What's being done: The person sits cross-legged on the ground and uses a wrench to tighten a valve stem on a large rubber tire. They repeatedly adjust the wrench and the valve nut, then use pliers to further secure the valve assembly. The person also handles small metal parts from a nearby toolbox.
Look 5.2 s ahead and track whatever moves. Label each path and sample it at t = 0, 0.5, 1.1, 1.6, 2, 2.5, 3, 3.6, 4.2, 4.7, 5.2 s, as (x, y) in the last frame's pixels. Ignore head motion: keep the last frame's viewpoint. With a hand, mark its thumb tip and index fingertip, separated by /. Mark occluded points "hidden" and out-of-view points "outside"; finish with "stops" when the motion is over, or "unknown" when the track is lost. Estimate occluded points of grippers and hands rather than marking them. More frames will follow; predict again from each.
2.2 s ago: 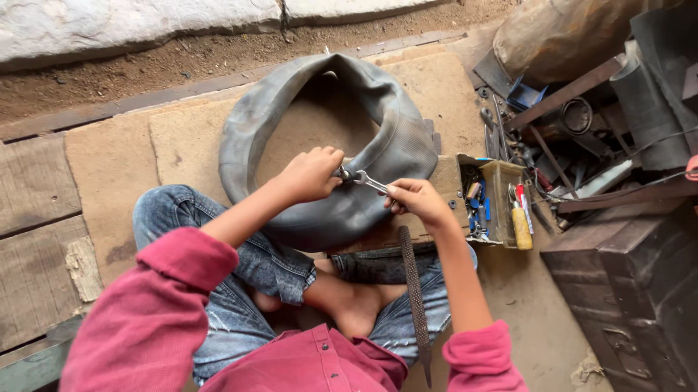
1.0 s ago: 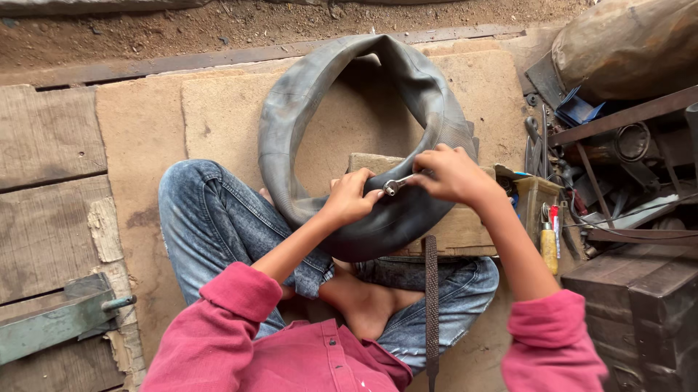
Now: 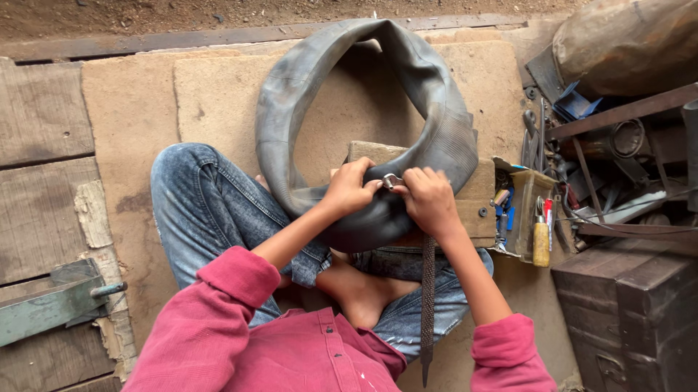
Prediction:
gray rubber inner tube: (431, 158) (413, 173) (416, 173) (416, 176) (412, 173) stops
silver open-end wrench: (401, 184) (455, 143) (465, 199) (463, 208) stops
left hand: (380, 183)/(374, 171) (377, 190)/(378, 161) (376, 180)/(378, 168) (372, 177)/(374, 166) stops
right hand: (394, 185)/(408, 186) (455, 145)/(459, 141) (459, 198)/(466, 200) (486, 210)/(485, 211) (509, 200)/(513, 191) (503, 187)/(502, 189) (502, 196)/(504, 196) (526, 234)/(521, 239) (487, 231)/(485, 228) (484, 239)/(493, 236) (491, 228)/(499, 228)

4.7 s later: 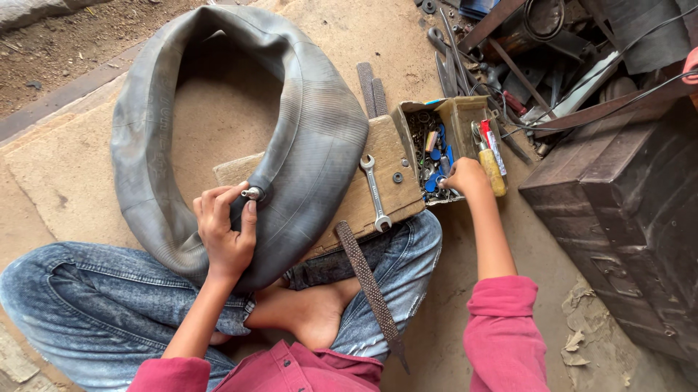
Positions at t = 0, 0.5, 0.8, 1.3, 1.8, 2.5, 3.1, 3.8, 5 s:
small yellow box: (431, 142) (431, 142) (427, 143) (435, 144) (437, 137) (435, 142) (433, 147) (439, 153) (439, 153)
small metal valve part: hidden hidden hidden hidden hidden hidden hidden (461, 145) (415, 247)
left hand: (252, 202)/(244, 184) (251, 202)/(243, 185) (251, 202)/(243, 186) (250, 203)/(241, 186) (251, 202)/(243, 186) (250, 203)/(242, 185) (256, 203)/(246, 186) (257, 199)/(248, 182) (398, 265)/(399, 260)
right hand: (444, 185)/(453, 177) (444, 174)/(453, 169) (434, 153)/(429, 137) (435, 159)/(435, 154) (431, 139)/(429, 134) (424, 132)/(426, 128) (437, 135)/(439, 135) (463, 148)/(465, 146) (421, 254)/(421, 250)

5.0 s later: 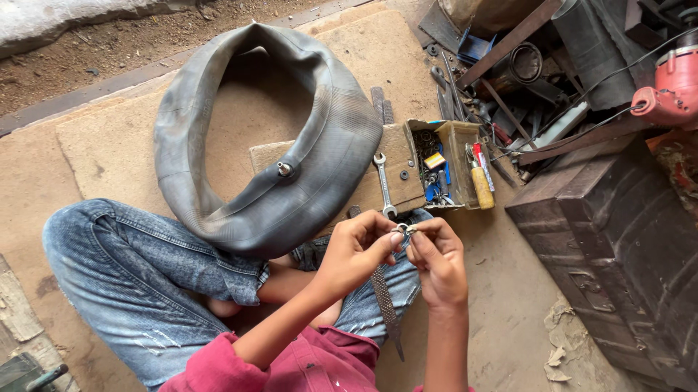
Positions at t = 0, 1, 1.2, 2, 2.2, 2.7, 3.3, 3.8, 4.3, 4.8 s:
small metal valve part: (411, 230) (412, 234) (412, 235) (415, 241) (421, 240) (421, 244) (420, 245) (411, 250) (486, 255) (458, 253)
small metal ring: (400, 229) (407, 228) (406, 230) (408, 235) (413, 238) (413, 243) (413, 242) (406, 245) hidden hidden
left hand: (398, 238)/(398, 236) (397, 233)/(403, 230) (399, 234)/(402, 231) (401, 235)/(392, 239) (406, 241)/(398, 243) (408, 243)/(403, 239) (408, 233)/(411, 241) (405, 234)/(409, 242) (418, 217)/(415, 223) (469, 220)/(476, 204)
right hand: (417, 235)/(416, 232) (414, 241)/(417, 237) (415, 242)/(417, 236) (415, 246)/(420, 240) (422, 243)/(426, 236) (426, 247)/(429, 242) (420, 251)/(429, 238) (411, 251)/(418, 236) (481, 261)/(490, 249) (454, 258)/(458, 249)

